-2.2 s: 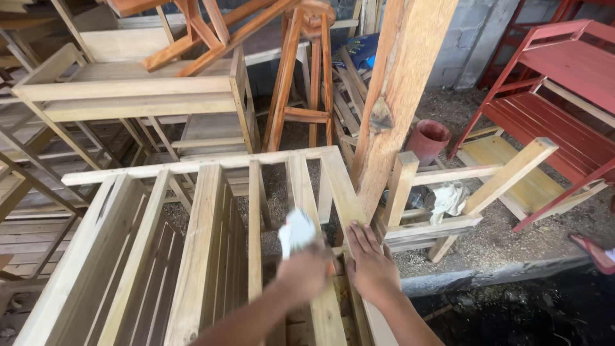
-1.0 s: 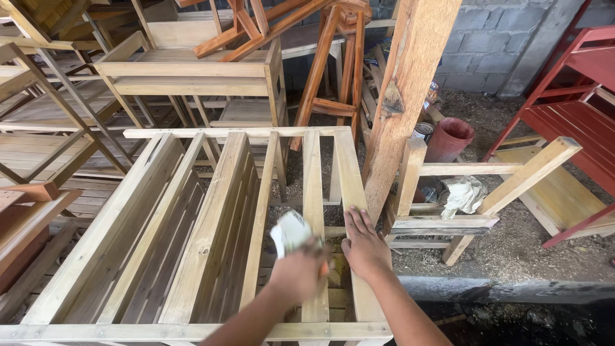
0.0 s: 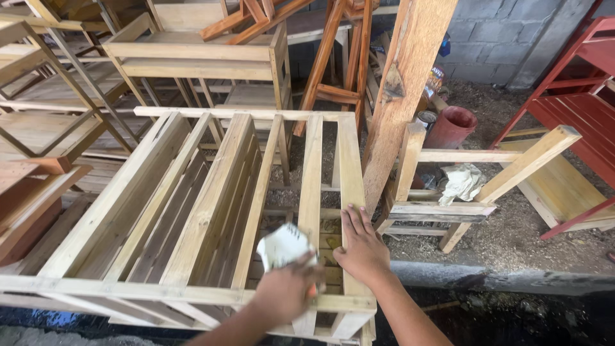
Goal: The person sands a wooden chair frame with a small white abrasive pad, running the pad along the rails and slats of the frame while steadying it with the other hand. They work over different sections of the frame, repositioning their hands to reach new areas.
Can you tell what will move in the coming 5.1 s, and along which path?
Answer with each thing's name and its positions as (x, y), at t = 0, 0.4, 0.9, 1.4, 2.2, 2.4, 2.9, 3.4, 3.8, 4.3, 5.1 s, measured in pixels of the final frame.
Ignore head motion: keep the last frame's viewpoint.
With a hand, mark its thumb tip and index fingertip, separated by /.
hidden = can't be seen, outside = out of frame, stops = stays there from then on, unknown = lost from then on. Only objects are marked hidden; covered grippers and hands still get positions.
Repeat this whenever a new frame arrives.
white sandpaper sheet: (284, 250) (286, 249) (286, 254) (287, 257) (285, 226) (284, 263) (285, 257) (305, 251) (307, 232) (312, 159) (311, 165)
left hand: (312, 294)/(320, 279) (319, 286)/(320, 272) (315, 289)/(324, 275) (314, 300)/(323, 286) (305, 253)/(306, 227) (305, 289)/(295, 255) (307, 267)/(296, 245) (311, 266)/(296, 253) (319, 249)/(304, 230) (318, 162)/(312, 158) (317, 170)/(303, 157)
right hand: (344, 251)/(348, 211) (339, 254)/(347, 212) (338, 254)/(346, 212) (340, 253)/(347, 213) (340, 252)/(347, 212) (341, 252)/(348, 212) (343, 250)/(346, 211) (344, 252)/(345, 212) (343, 255)/(346, 213) (347, 246)/(350, 208) (336, 183)/(350, 147)

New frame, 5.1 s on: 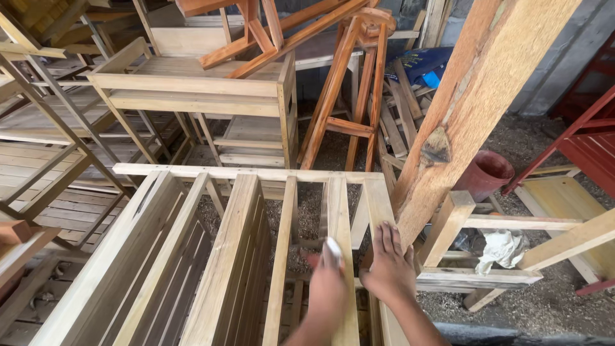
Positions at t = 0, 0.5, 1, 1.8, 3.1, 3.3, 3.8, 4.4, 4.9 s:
white sandpaper sheet: (332, 250) (331, 186) (331, 189) (332, 187) (333, 236) (334, 212) (336, 300) (332, 289) (333, 295)
left hand: (341, 257)/(322, 236) (333, 198)/(329, 186) (336, 194)/(330, 186) (337, 185)/(335, 188) (338, 257)/(334, 232) (337, 224)/(324, 205) (336, 327)/(332, 290) (330, 313)/(324, 282) (328, 317)/(324, 277)
right hand: (365, 274)/(381, 226) (361, 270)/(377, 223) (359, 272)/(376, 221) (363, 268)/(375, 219) (363, 269)/(374, 222) (363, 269)/(376, 223) (363, 277)/(374, 234) (380, 343)/(382, 278) (374, 344)/(382, 276)

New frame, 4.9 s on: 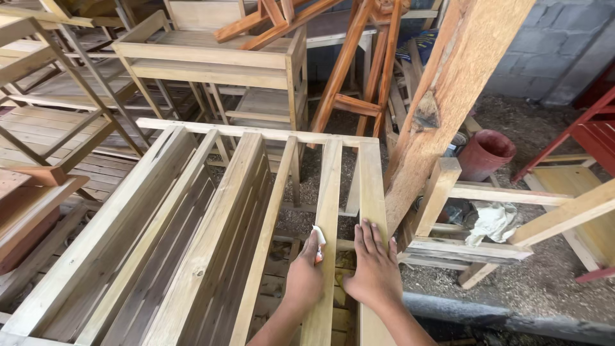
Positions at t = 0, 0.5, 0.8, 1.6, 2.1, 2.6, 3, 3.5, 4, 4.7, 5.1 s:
white sandpaper sheet: (319, 239) (314, 273) (317, 233) (311, 267) (314, 247) (308, 278) (309, 288) (300, 291) (292, 321) (293, 303) (301, 320)
left hand: (314, 257)/(312, 224) (310, 301)/(306, 266) (322, 245)/(313, 228) (333, 293)/(331, 266) (336, 269)/(334, 244) (325, 309)/(331, 279) (324, 322)/(330, 291) (326, 320)/(328, 292) outside/(317, 319) (322, 325)/(320, 293) outside/(317, 317)
right hand: (350, 278)/(362, 223) (350, 272)/(361, 220) (353, 276)/(361, 226) (351, 273)/(358, 228) (357, 303)/(367, 266) (358, 341)/(367, 298) stops

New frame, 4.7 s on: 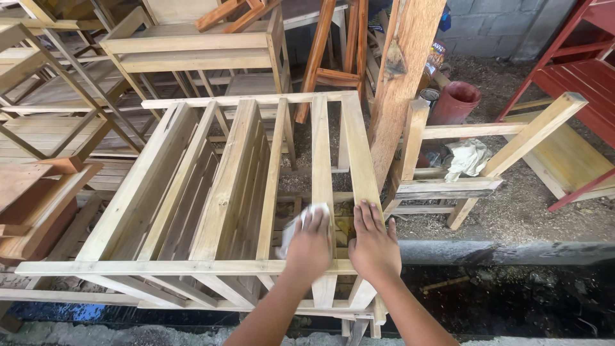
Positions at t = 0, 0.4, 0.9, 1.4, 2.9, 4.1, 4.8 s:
white sandpaper sheet: (303, 225) (311, 233) (301, 239) (310, 243) (308, 145) (382, 116) (350, 228)
left hand: (329, 238)/(323, 215) (325, 252)/(324, 230) (327, 275)/(335, 250) (327, 270)/(334, 253) (328, 153)/(325, 140) (311, 126)/(306, 127) (304, 165)/(298, 165)
right hand: (357, 239)/(360, 206) (356, 240)/(360, 205) (355, 241)/(359, 207) (354, 242)/(359, 207) (349, 193)/(348, 161) (378, 118)/(377, 92) (307, 240)/(321, 210)

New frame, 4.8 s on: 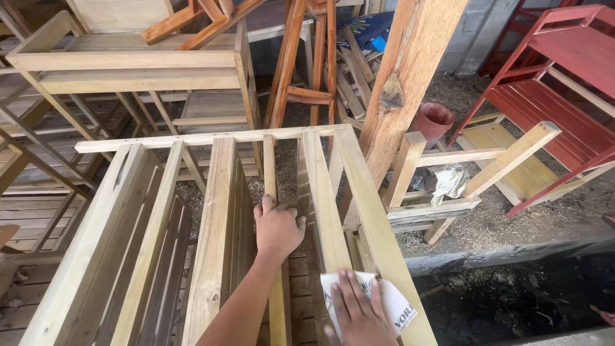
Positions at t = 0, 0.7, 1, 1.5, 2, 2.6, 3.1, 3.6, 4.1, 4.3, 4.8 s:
white sandpaper sheet: (373, 302) (356, 242) (372, 294) (369, 280) (378, 295) (379, 285) (377, 286) (342, 176) (361, 232) (343, 178) (353, 206)
left hand: (303, 218)/(294, 217) (300, 213)/(292, 211) (299, 213)/(293, 217) (298, 211)/(293, 214) (301, 214)/(294, 218) (300, 211)/(294, 215) (298, 209)/(292, 203) (289, 199)/(285, 194) (287, 202)/(283, 199) (290, 205)/(284, 195) (286, 172)/(281, 155)
right hand: (322, 319)/(335, 280) (327, 251)/(322, 227) (341, 307)/(331, 279) (336, 285)/(324, 264) (340, 306)/(330, 289) (335, 288)/(327, 266) (330, 287)/(325, 264) (304, 175)/(301, 165) (322, 241)/(311, 228) (309, 176)/(301, 168) (316, 207)/(308, 197)

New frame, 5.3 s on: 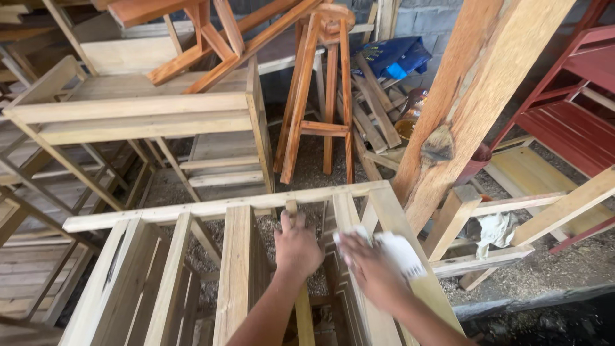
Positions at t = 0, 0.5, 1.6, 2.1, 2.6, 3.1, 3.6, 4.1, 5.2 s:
white sandpaper sheet: (391, 254) (397, 253) (414, 279) (410, 274) (405, 256) (405, 252) (396, 248) (421, 306) (404, 283)
right hand: (347, 256)/(340, 238) (354, 254)/(348, 231) (362, 264)/(359, 243) (356, 262)/(354, 239) (358, 250)/(350, 227) (360, 250)/(353, 228) (347, 245)/(339, 224) (368, 308)/(360, 282) (353, 288)/(343, 270)

